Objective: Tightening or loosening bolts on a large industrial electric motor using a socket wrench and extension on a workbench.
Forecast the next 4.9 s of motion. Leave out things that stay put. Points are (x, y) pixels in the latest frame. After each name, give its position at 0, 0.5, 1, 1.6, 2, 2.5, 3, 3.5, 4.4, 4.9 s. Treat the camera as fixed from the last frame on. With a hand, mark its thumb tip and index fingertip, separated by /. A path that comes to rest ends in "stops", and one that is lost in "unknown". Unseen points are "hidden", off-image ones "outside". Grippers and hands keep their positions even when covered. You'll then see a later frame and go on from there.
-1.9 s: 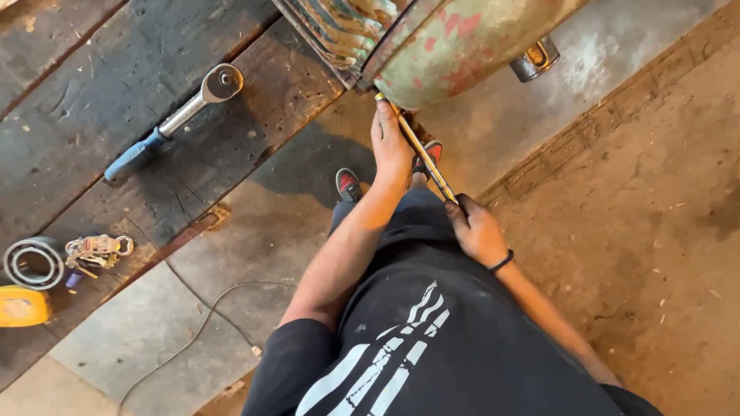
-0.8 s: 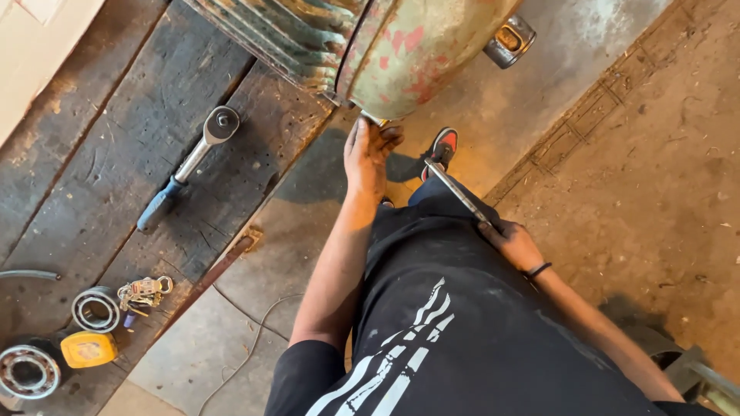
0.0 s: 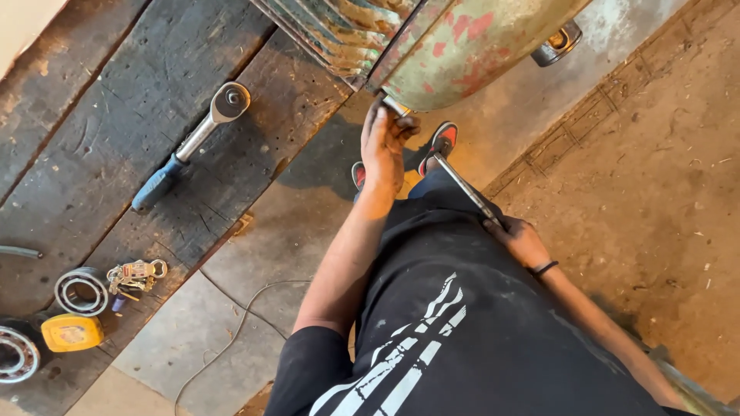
left hand: (384, 112)/(391, 96) (397, 108)/(391, 95) (402, 108)/(397, 102) (396, 112)/(399, 103) (394, 115)/(397, 102) (402, 111)/(394, 98) (400, 107)/(399, 103) (405, 110)/(399, 112) (401, 110)/(404, 104) (395, 112)/(396, 106)

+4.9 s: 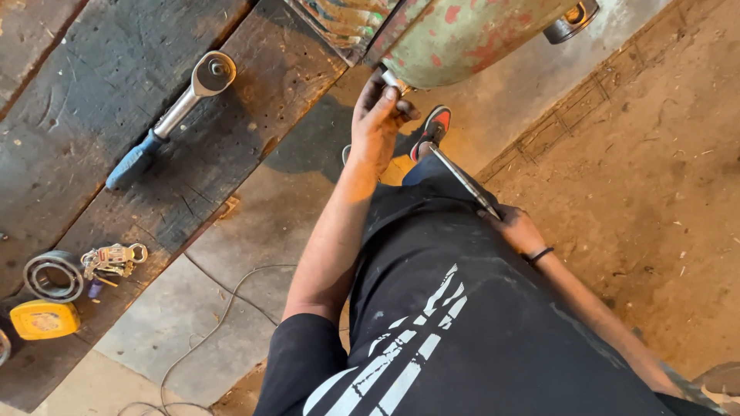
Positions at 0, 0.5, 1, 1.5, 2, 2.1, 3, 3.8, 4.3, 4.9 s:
long chrome extension bar: (464, 180) (461, 181) (477, 180) (449, 170) (453, 170) (452, 170) (445, 168) (446, 140) (440, 133) (450, 144)
left hand: (394, 90)/(395, 83) (399, 87)/(397, 84) (401, 84)/(399, 73) (401, 97)/(400, 82) (393, 102)/(397, 74) (383, 107)/(389, 87) (342, 124)/(347, 97) (414, 113)/(415, 98) (417, 113)/(419, 97) (457, 133)/(464, 108)
right hand: (480, 212)/(492, 224) (479, 211)/(489, 220) (477, 207)/(495, 213) (468, 207)/(475, 205) (469, 208)/(480, 213) (469, 208)/(481, 213) (463, 204)/(479, 207) (464, 181)/(472, 171) (466, 171)/(465, 162) (493, 171)/(483, 186)

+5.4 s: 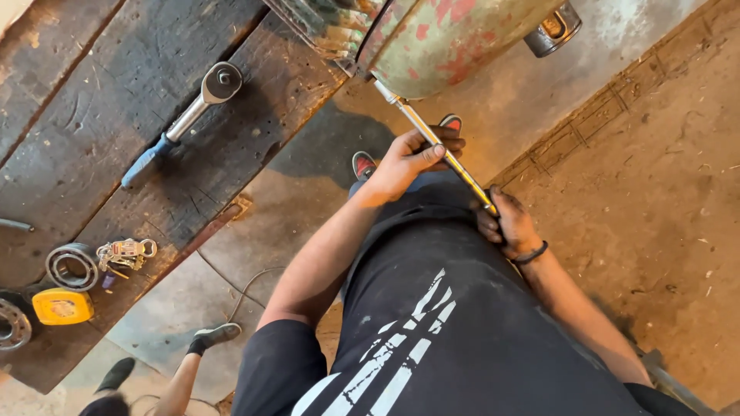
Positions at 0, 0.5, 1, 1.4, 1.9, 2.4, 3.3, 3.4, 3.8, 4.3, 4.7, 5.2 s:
long chrome extension bar: (447, 156) (447, 154) (451, 156) (458, 173) (455, 170) (442, 153) (448, 161) (444, 162) (432, 166) (444, 150) (438, 149) (441, 177)
small chrome socket: (386, 91) (383, 91) (387, 92) (386, 94) (389, 94) (379, 92) (397, 105) (399, 110) (382, 111) (377, 89) stops
left hand: (444, 145)/(455, 133) (439, 141)/(449, 124) (395, 107)/(394, 92) (393, 100)/(398, 106) (389, 100)/(391, 109) (382, 92)/(384, 91) (439, 147)/(434, 149) (441, 148)/(449, 142) (434, 157)/(430, 167) (440, 144)/(436, 138) (440, 137)/(443, 131) (385, 91)/(388, 88)
right hand: (494, 183)/(483, 206) (494, 182)/(475, 199) (497, 182)/(479, 210) (488, 206)/(482, 220) (488, 219)/(490, 217) (475, 199)/(474, 199) (476, 209)/(486, 190) (479, 208)/(479, 192) (472, 212)/(480, 186) (466, 205)/(483, 179) (484, 180)/(466, 206) (485, 213)/(478, 226)

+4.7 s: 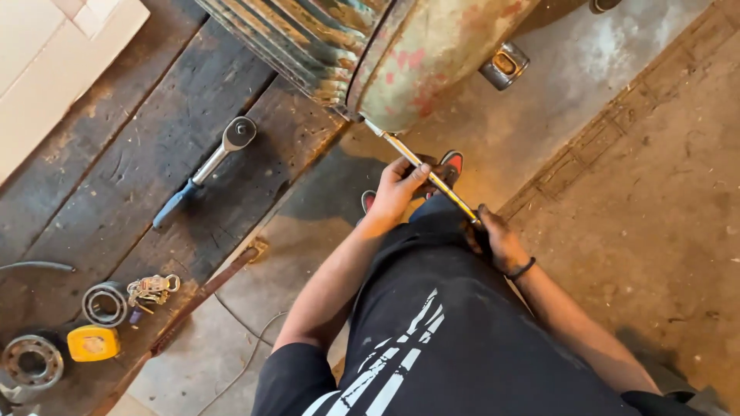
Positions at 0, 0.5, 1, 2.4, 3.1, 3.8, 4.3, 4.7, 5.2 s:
long chrome extension bar: (431, 177) (436, 204) (436, 195) (427, 180) stops
left hand: (430, 165)/(433, 160) (378, 129)/(381, 127) (383, 133)/(382, 134) (411, 165)/(422, 149) (430, 162)/(433, 166) (429, 173)/(435, 163) (439, 171)/(434, 167) (439, 172)/(438, 169) (437, 165)/(428, 172)
right hand: (478, 204)/(464, 229) (483, 235)/(478, 248) (478, 228)/(476, 249) (465, 224)/(472, 210) (464, 231)/(477, 210) (490, 205)/(464, 222) (462, 228)/(477, 204) (483, 211)/(471, 213) (460, 230)/(473, 210)

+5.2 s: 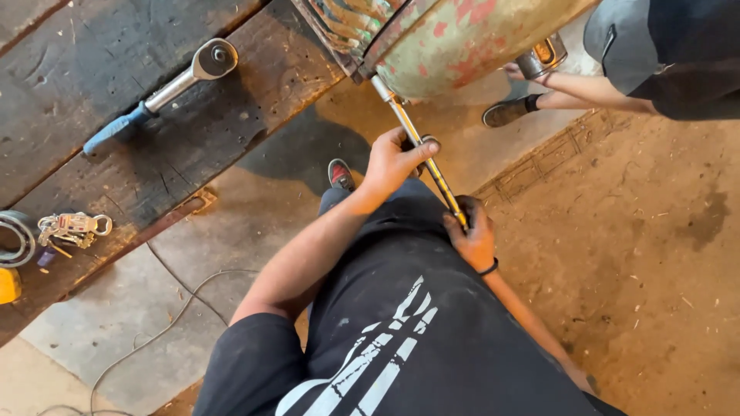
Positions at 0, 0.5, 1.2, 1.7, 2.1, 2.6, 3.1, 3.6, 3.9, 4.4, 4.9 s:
long chrome extension bar: (429, 161) (426, 156) (429, 167) (423, 198) (425, 193) (395, 154) (290, 54) (243, 52) stops
small chrome socket: (382, 88) (381, 89) (378, 88) (382, 96) (344, 131) (277, 123) (205, 114) (342, 142) (324, 158) (332, 159) (313, 148)
left hand: (438, 145)/(425, 150) (435, 129)/(434, 140) (381, 93)/(384, 84) (394, 102)/(400, 106) (360, 145)/(353, 132) (232, 111)/(212, 91) (216, 122)/(194, 111) (351, 149)/(343, 133) (332, 162)/(323, 148) (340, 167)/(330, 151) (319, 162)/(317, 144)
right hand: (442, 216)/(458, 198) (463, 205)/(452, 225) (459, 218)/(462, 233) (453, 235)/(449, 242) (454, 238)/(450, 233) (429, 198)/(428, 208) (307, 132)/(320, 116) (377, 81)/(370, 89) (374, 80)/(374, 88) (378, 78)/(370, 85) (381, 93)/(382, 102)

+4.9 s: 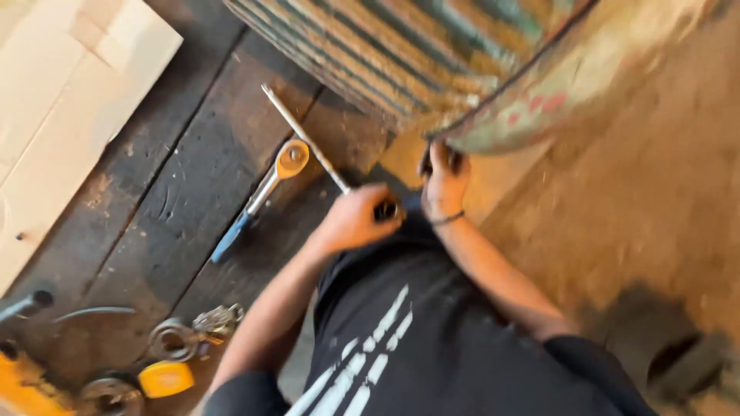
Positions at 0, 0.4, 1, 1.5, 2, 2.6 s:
small chrome socket: (392, 211) (363, 192) (266, 138) (271, 144) (276, 148) (276, 148)
dark motor cover bolt: (435, 144) (441, 149) (450, 156) (455, 159) (449, 158) (444, 161)
left hand: (401, 222)/(393, 205) (358, 202)/(361, 177) (270, 151)/(275, 134) (268, 152)/(266, 124) (286, 132)/(293, 111) unknown

